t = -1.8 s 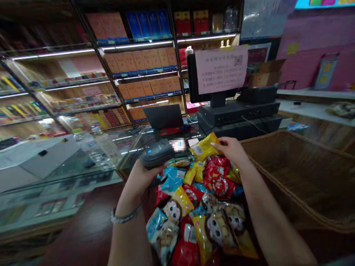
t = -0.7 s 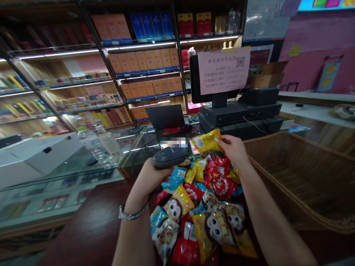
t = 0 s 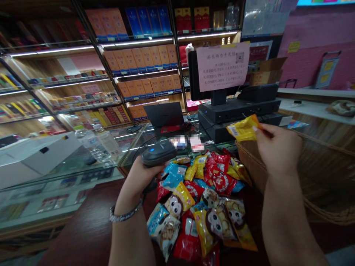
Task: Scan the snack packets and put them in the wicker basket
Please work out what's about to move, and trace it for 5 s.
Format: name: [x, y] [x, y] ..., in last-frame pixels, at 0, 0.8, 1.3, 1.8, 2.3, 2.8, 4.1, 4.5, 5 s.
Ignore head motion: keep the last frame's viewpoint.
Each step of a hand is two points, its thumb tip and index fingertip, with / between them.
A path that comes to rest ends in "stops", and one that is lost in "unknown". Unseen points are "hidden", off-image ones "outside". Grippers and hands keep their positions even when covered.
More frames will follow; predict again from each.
dark gray barcode scanner: [159, 154] [159, 163] [162, 167] [161, 166] [164, 161] [162, 151] [169, 155] stops
red snack packet: [220, 177] [220, 177] [221, 181] [209, 168] [214, 170] [220, 177] [208, 140] stops
left hand: [169, 166]/[164, 167] [166, 177]/[163, 174] [163, 183]/[163, 181] [163, 182]/[163, 179] [170, 175]/[168, 173] [175, 162]/[171, 160] [176, 169]/[170, 173] stops
right hand: [258, 130]/[259, 125] [216, 161]/[212, 159] [217, 176]/[219, 171] [216, 167]/[209, 165] [217, 168]/[213, 161] [217, 171]/[216, 166] [211, 137]/[210, 130] stops

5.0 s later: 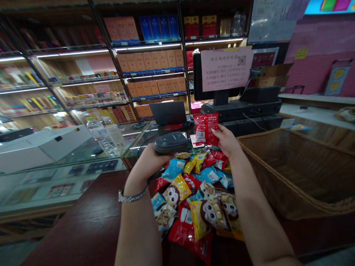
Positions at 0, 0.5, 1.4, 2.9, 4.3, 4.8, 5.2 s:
dark gray barcode scanner: [170, 143] [166, 141] [167, 142] [168, 145] [165, 143] [160, 144] [157, 143]
red snack packet: [206, 129] [260, 132] hidden hidden hidden hidden hidden
red snack packet: [220, 160] [220, 160] [220, 164] [201, 129] hidden hidden hidden
left hand: [176, 156]/[171, 159] [175, 155]/[169, 158] [173, 155]/[168, 158] [173, 158]/[167, 160] [173, 155]/[166, 159] [167, 156]/[162, 160] [164, 156]/[159, 159]
right hand: [211, 130]/[211, 125] [263, 135]/[260, 130] [218, 161]/[218, 156] [204, 135]/[205, 121] unknown

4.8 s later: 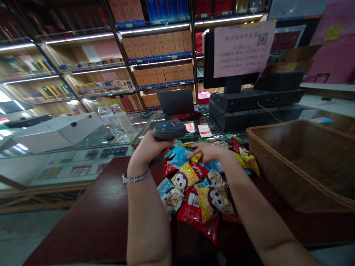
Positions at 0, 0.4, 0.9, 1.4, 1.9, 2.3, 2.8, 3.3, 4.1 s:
dark gray barcode scanner: [169, 130] [166, 129] [167, 130] [179, 132] [183, 132] [182, 133] [177, 132] [171, 129] [133, 129]
yellow monkey snack packet: [185, 177] [185, 177] [188, 148] [211, 128] [214, 127] [236, 121] [283, 118] hidden hidden
blue and white snack packet: [170, 197] [170, 197] [170, 197] [170, 197] [170, 197] [170, 197] [170, 197] [170, 197] [158, 202]
left hand: [176, 142]/[171, 146] [173, 142]/[168, 145] [174, 142]/[169, 145] [183, 145]/[177, 148] [186, 145]/[182, 146] [185, 145]/[181, 147] [182, 144]/[178, 144] [179, 141]/[174, 143] [147, 139]/[143, 140]
right hand: [205, 165]/[189, 156] [191, 177]/[180, 169] [194, 138]/[193, 138] [219, 121]/[218, 121] [222, 120]/[221, 121] [245, 114]/[244, 115] [301, 117]/[301, 112] [265, 120]/[268, 112] [157, 200]/[169, 195]

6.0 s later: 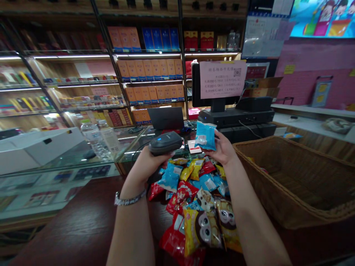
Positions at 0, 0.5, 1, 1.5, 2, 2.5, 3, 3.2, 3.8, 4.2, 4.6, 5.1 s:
dark gray barcode scanner: [165, 143] [172, 148] [175, 148] [176, 148] [175, 147] stops
blue and white snack packet: [206, 136] [207, 134] [205, 133] [204, 134] [205, 134] [206, 136] [201, 133] [199, 136] [199, 142] stops
left hand: [175, 155]/[168, 160] [178, 161]/[175, 159] [179, 161]/[178, 158] [180, 161]/[180, 156] [178, 160]/[177, 161] [178, 160]/[177, 158] [178, 159]/[175, 159] [177, 159]/[175, 159] [176, 159]/[172, 162] stops
right hand: [211, 133]/[207, 134] [206, 136]/[207, 134] [207, 134]/[207, 132] [202, 134]/[205, 131] [206, 133]/[208, 131] [202, 137]/[207, 134] [207, 135]/[207, 134] [204, 136]/[205, 135] [206, 133]/[203, 137] [201, 134]/[201, 135] [204, 132]/[201, 134] [204, 132]/[202, 135]

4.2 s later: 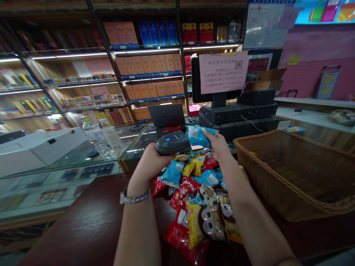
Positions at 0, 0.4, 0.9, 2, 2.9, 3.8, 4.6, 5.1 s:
blue and white snack packet: [200, 137] [200, 136] [201, 135] hidden [275, 171] stops
small yellow snack packet: [189, 168] [189, 168] [189, 168] [189, 168] [188, 172] [201, 138] [202, 136] [241, 134]
right hand: [202, 129]/[202, 130] [204, 127]/[201, 129] [205, 128]/[203, 130] [255, 132]/[265, 120] [190, 177]/[192, 168] [206, 143]/[208, 134] [207, 142]/[207, 132] [245, 139]/[246, 128]

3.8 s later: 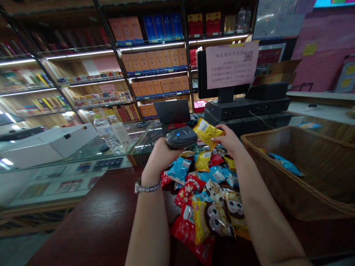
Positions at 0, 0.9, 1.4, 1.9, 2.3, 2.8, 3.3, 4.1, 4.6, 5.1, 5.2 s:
dark gray barcode scanner: [181, 137] [182, 137] [173, 134] [168, 133] [159, 132] [159, 133] [173, 136] [182, 140] [176, 137] stops
small yellow snack packet: [208, 133] [209, 131] [249, 129] [262, 143] [274, 156] stops
small yellow snack packet: [202, 160] [202, 160] [202, 160] [202, 160] [202, 161] [212, 153] [208, 142] [208, 139] [251, 125] [274, 156] hidden
left hand: [185, 150]/[181, 152] [186, 148]/[183, 151] [179, 145]/[175, 151] [175, 145]/[171, 150] [167, 144]/[163, 148] [168, 144]/[164, 148] [180, 148]/[175, 153] [185, 153]/[183, 152] [180, 150]/[176, 153] stops
right hand: [212, 139]/[214, 130] [213, 138]/[214, 128] [253, 135]/[255, 124] [237, 132]/[238, 132] [204, 167]/[210, 166] [216, 150]/[215, 151] [217, 145]/[218, 140] [218, 143]/[218, 139] [257, 131]/[254, 122] [246, 142]/[244, 136] [233, 148]/[231, 141]

